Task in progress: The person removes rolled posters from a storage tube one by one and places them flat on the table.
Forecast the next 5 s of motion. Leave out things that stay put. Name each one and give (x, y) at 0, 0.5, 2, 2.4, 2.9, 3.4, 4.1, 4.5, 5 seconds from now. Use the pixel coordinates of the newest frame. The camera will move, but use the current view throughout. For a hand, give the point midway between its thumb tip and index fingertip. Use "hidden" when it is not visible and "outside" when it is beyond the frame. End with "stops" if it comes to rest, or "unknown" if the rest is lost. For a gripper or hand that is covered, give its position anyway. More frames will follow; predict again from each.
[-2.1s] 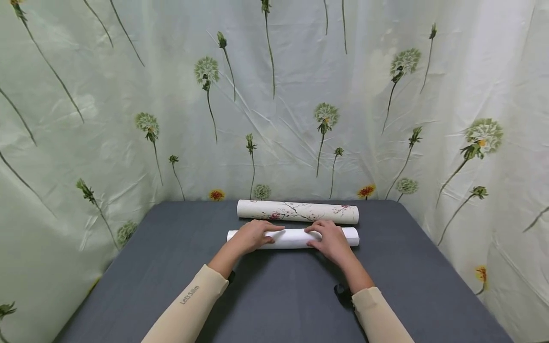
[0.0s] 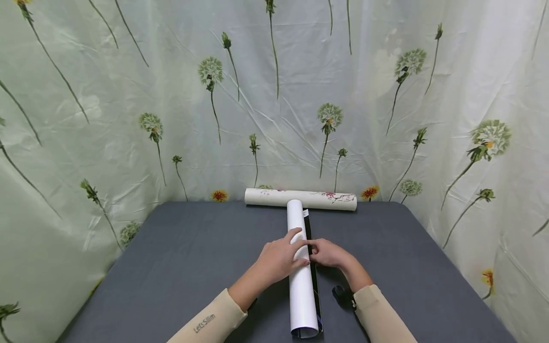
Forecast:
left hand: (306, 254) (305, 261) (297, 263) (295, 262) (292, 262) (290, 261) (289, 260) (286, 260) (284, 259)
right hand: (305, 254) (303, 252) (309, 252) (309, 252) (309, 252) (310, 252) (313, 251) stops

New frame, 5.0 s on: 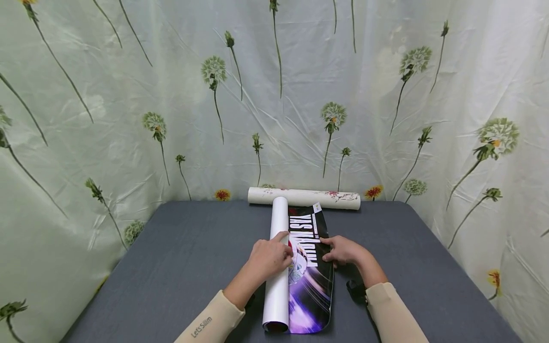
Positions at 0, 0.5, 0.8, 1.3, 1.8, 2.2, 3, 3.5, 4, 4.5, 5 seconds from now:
right hand: (319, 251) (320, 251) (321, 251) (322, 251) (323, 251) (325, 251) (330, 251) (333, 250) stops

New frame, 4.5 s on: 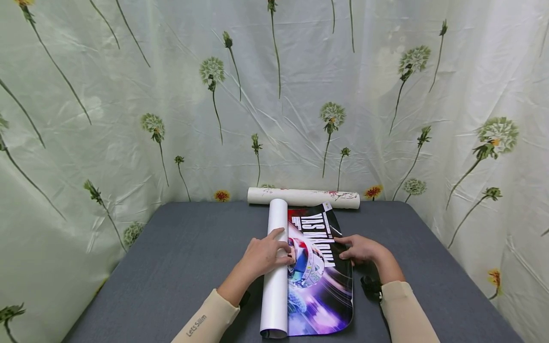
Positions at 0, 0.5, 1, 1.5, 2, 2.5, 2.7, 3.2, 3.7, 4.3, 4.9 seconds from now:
left hand: (289, 259) (288, 259) (288, 258) (286, 259) (283, 259) (280, 257) (281, 258) (280, 257) (279, 256) stops

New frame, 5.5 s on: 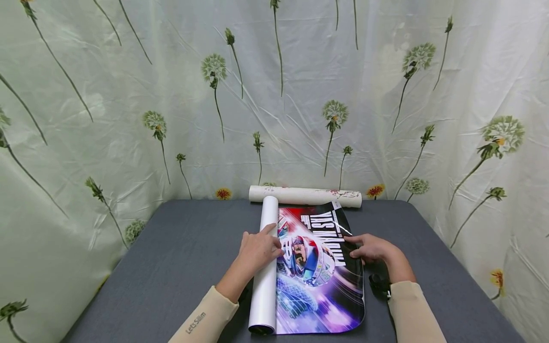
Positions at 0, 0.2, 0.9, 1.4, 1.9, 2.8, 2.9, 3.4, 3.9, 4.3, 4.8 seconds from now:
left hand: (278, 252) (277, 252) (277, 253) (277, 254) (272, 252) (266, 251) (266, 251) (265, 251) stops

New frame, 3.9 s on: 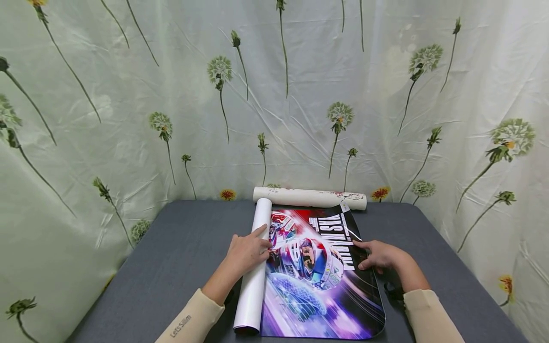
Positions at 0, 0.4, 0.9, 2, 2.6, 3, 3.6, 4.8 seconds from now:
right hand: (356, 257) (357, 257) (359, 257) (362, 257) (364, 257) (365, 257) (368, 258) (372, 257)

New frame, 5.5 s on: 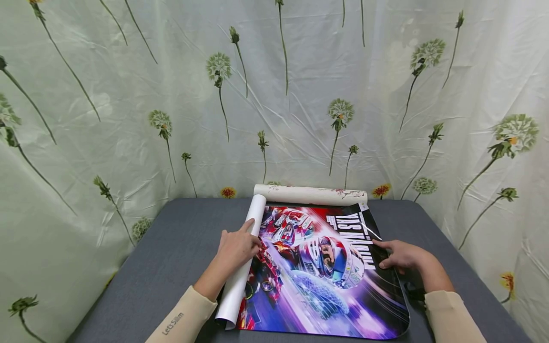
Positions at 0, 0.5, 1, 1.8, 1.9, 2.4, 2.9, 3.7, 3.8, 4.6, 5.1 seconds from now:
left hand: (255, 248) (252, 247) (250, 247) (247, 247) (247, 247) (244, 248) (240, 249) (233, 250) (232, 249) (217, 242) (214, 244)
right hand: (376, 255) (378, 255) (380, 255) (383, 255) (383, 255) (386, 255) (387, 255) stops

